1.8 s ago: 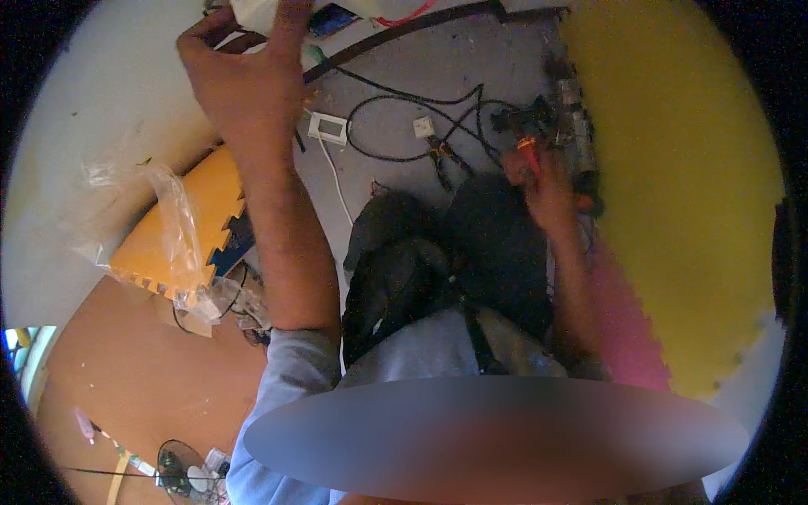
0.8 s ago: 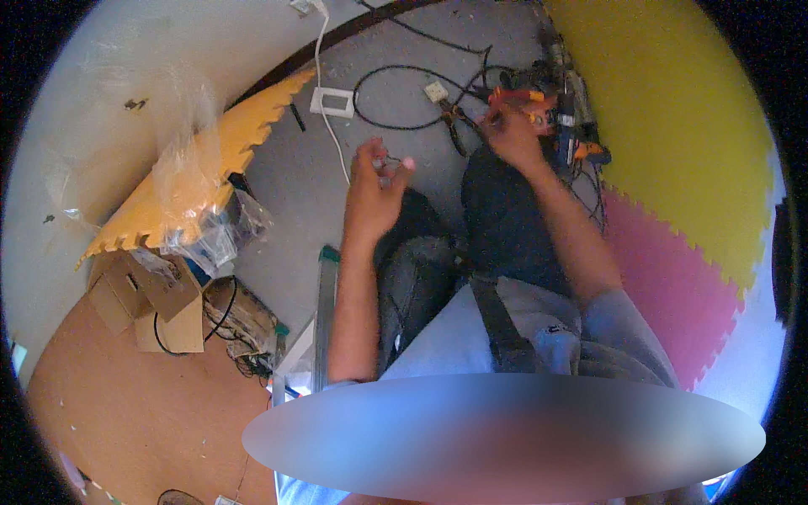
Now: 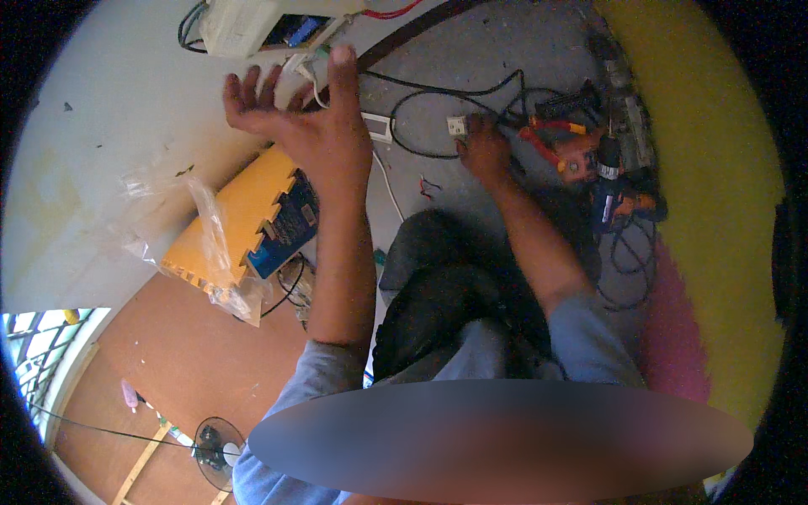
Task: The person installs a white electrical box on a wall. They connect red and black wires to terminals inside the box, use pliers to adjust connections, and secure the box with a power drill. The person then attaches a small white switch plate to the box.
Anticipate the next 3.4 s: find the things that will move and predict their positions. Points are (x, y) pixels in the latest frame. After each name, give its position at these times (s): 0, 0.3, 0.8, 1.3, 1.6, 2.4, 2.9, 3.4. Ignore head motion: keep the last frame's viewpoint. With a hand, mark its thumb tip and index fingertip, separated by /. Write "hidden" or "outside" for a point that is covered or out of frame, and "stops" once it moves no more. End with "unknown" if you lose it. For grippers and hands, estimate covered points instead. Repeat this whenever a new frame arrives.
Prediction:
white electrical box: (268, 25) (254, 25) (279, 46) (243, 55) (243, 55) (252, 44) (256, 49) (275, 33)
small white socket module: (457, 126) (452, 127) (453, 127) (458, 126) (458, 123) (449, 64) (453, 42) (454, 49)
red wires: (391, 11) (391, 11) (391, 11) (391, 11) hidden hidden (386, 22) (422, 31)
left hand: (345, 58)/(244, 79) outside/(167, 52) (247, 36)/(186, 38) (196, 70)/(191, 36) (207, 57)/(200, 46) (231, 45)/(161, 75) (244, 44)/(156, 82) (285, 18)/(178, 56)
right hand: (461, 142)/(473, 121) (451, 139)/(461, 117) (449, 140)/(460, 121) (457, 141)/(469, 118) (455, 134)/(464, 112) (426, 44)/(422, 27) (422, 30)/(415, 23) (400, 32)/(398, 34)

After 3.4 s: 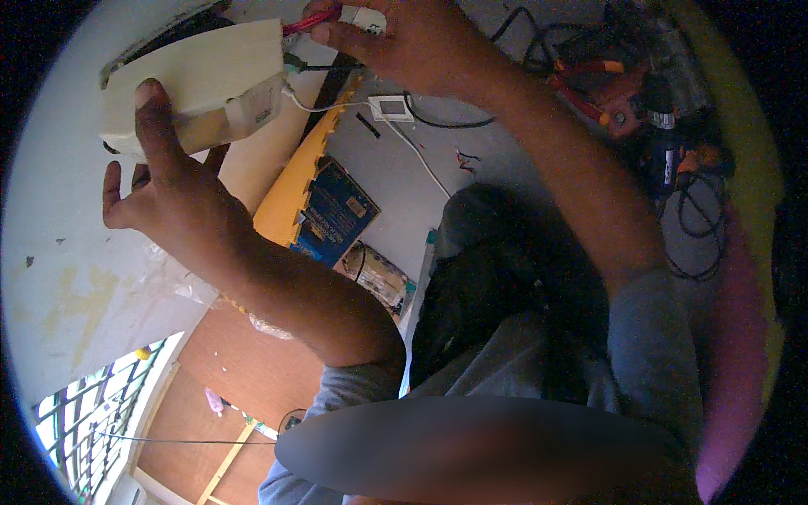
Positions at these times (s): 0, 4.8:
small white socket module: (365, 20) (292, 25)
right hand: (317, 23)/(326, 23) (287, 21)/(273, 10)

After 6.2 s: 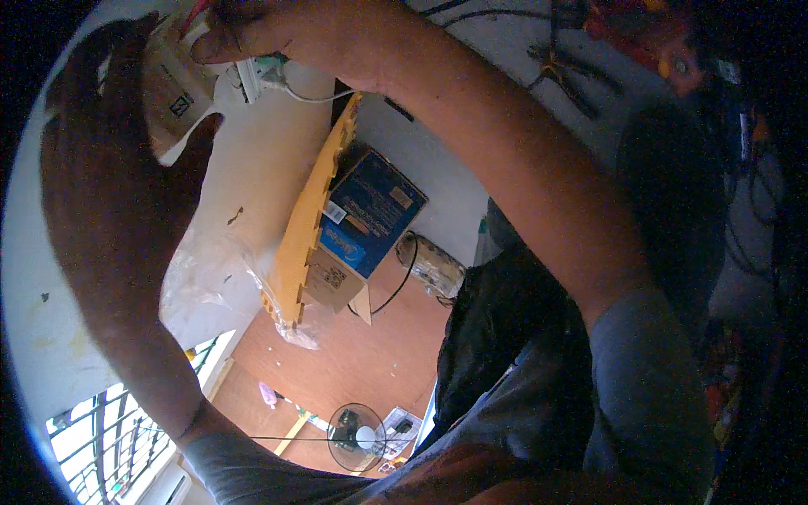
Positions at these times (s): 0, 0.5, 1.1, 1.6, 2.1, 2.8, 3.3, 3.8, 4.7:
white electrical box: (170, 88) (174, 90) (165, 95) (170, 101) (174, 113) stops
small white socket module: (202, 32) (200, 41) (203, 50) (213, 66) (226, 81) (228, 75) (223, 72) (225, 75) (218, 58)
left hand: (168, 101)/(152, 32) (179, 94)/(176, 23) (192, 94)/(168, 20) (187, 106)/(165, 36) (179, 118)/(161, 48) (187, 123)/(157, 59) (197, 136)/(160, 67) (189, 142)/(161, 71) (185, 137)/(160, 69)
right hand: (199, 45)/(195, 25) (174, 23)/(186, 22) (219, 80)/(220, 42) (252, 66)/(198, 29) (258, 75)/(207, 33) (260, 70)/(205, 52) (269, 88)/(221, 52) (250, 105)/(220, 68) (251, 83)/(197, 41)

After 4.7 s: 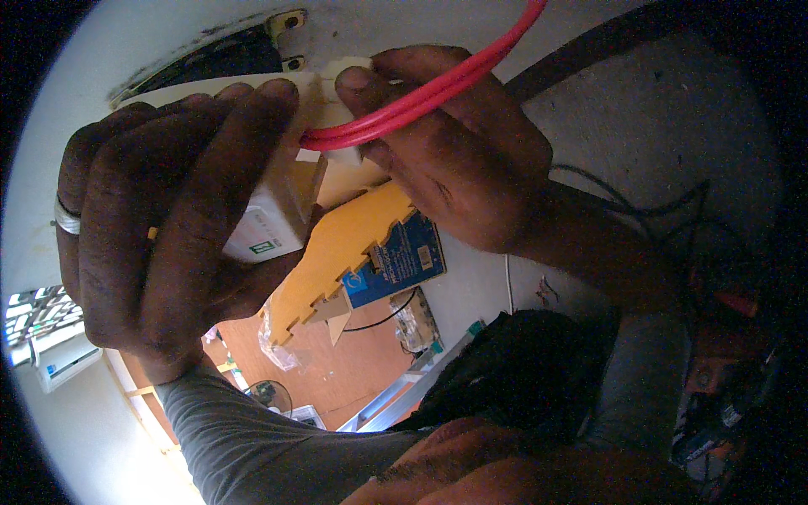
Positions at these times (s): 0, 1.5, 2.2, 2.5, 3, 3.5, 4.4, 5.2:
white electrical box: (252, 170) (257, 158) (257, 164) (259, 165) (268, 156) (264, 159) (264, 163) (245, 129)
small white socket module: (343, 111) (328, 119) (331, 117) (337, 113) (340, 109) (338, 113) (336, 101) (327, 98)
left hand: (257, 195)/(254, 104) (268, 182)/(249, 101) (282, 184)/(270, 91) (290, 191)/(273, 92) (287, 180)/(288, 90) (296, 171)/(279, 98) (288, 177)/(288, 101) (276, 159)/(280, 100)
right hand: (365, 158)/(329, 81) (345, 173)/(336, 100) (349, 178)/(332, 108) (332, 158)/(354, 81) (331, 167)/(360, 99) (348, 172)/(353, 98) (343, 161)/(358, 99) (347, 160)/(352, 83)

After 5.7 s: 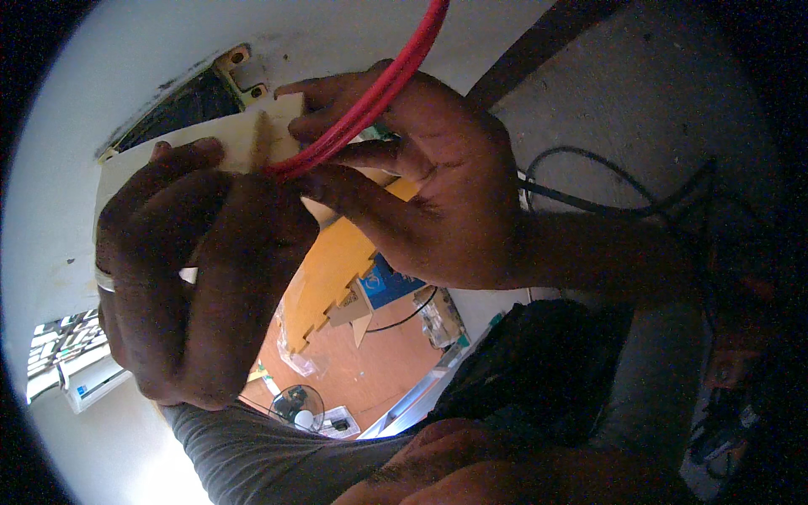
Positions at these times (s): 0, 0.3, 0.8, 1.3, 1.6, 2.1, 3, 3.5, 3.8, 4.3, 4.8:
white electrical box: (202, 158) (195, 154) (206, 162) (220, 185) (241, 191) (257, 207) (244, 133) (320, 67) (323, 89) (294, 111) (307, 82)
small white socket module: (285, 126) (283, 124) (277, 137) (298, 178) hidden hidden hidden (421, 103) (301, 174) (292, 205) hidden
red wires: (376, 98) (373, 96) (355, 84) (356, 79) (368, 67) (389, 66) outside outside outside hidden hidden
left hand: (270, 205)/(252, 170) (259, 220)/(252, 168) (245, 193)/(228, 146) (251, 173)/(266, 108) (246, 143)/(236, 112) (274, 148)/(251, 104) (331, 265)/(351, 206) (251, 258)/(382, 97) (253, 264)/(337, 109) (224, 260)/(329, 116) (275, 225)/(408, 111)
right hand: (310, 181)/(306, 123) (317, 192)/(307, 120) (308, 241)/(304, 166) (253, 276)/(285, 181) (224, 280)/(288, 156) (202, 222)/(305, 137) (372, 108)/(356, 104) (432, 99)/(436, 54) (445, 92)/(447, 54) (333, 126)/(349, 78) (249, 210)/(384, 53)

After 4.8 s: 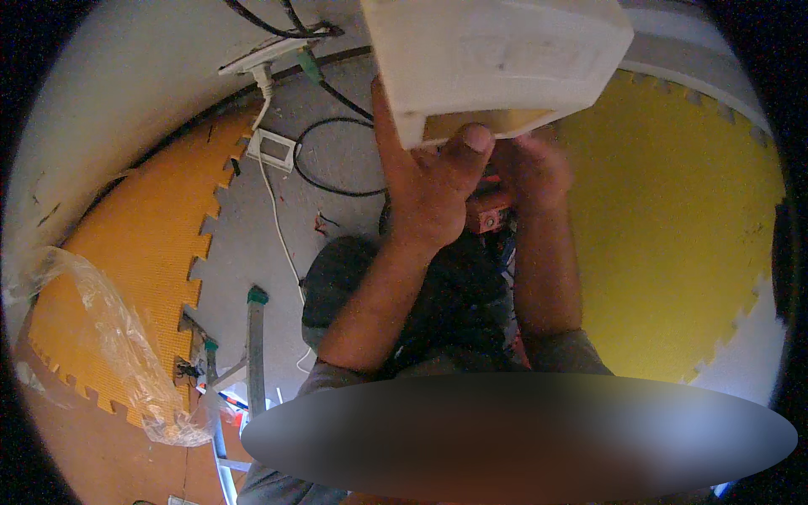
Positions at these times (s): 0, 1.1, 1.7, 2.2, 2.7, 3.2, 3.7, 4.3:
white electrical box: (486, 69) (519, 72) (509, 72) (450, 78) (438, 77) (499, 79) (471, 68) (501, 38)
left hand: (481, 123)/(411, 78) (471, 143)/(445, 74) (478, 141)/(450, 69) (454, 158)/(454, 132) (459, 148)/(450, 125) (461, 136)/(448, 112) (447, 135)/(432, 103) (487, 114)/(409, 63)
right hand: (517, 119)/(465, 63) (503, 159)/(509, 66) (475, 151)/(509, 67) (461, 162)/(485, 85) (473, 162)/(482, 94) (479, 98)/(483, 72) (487, 115)/(496, 87) (399, 96)/(541, 48)

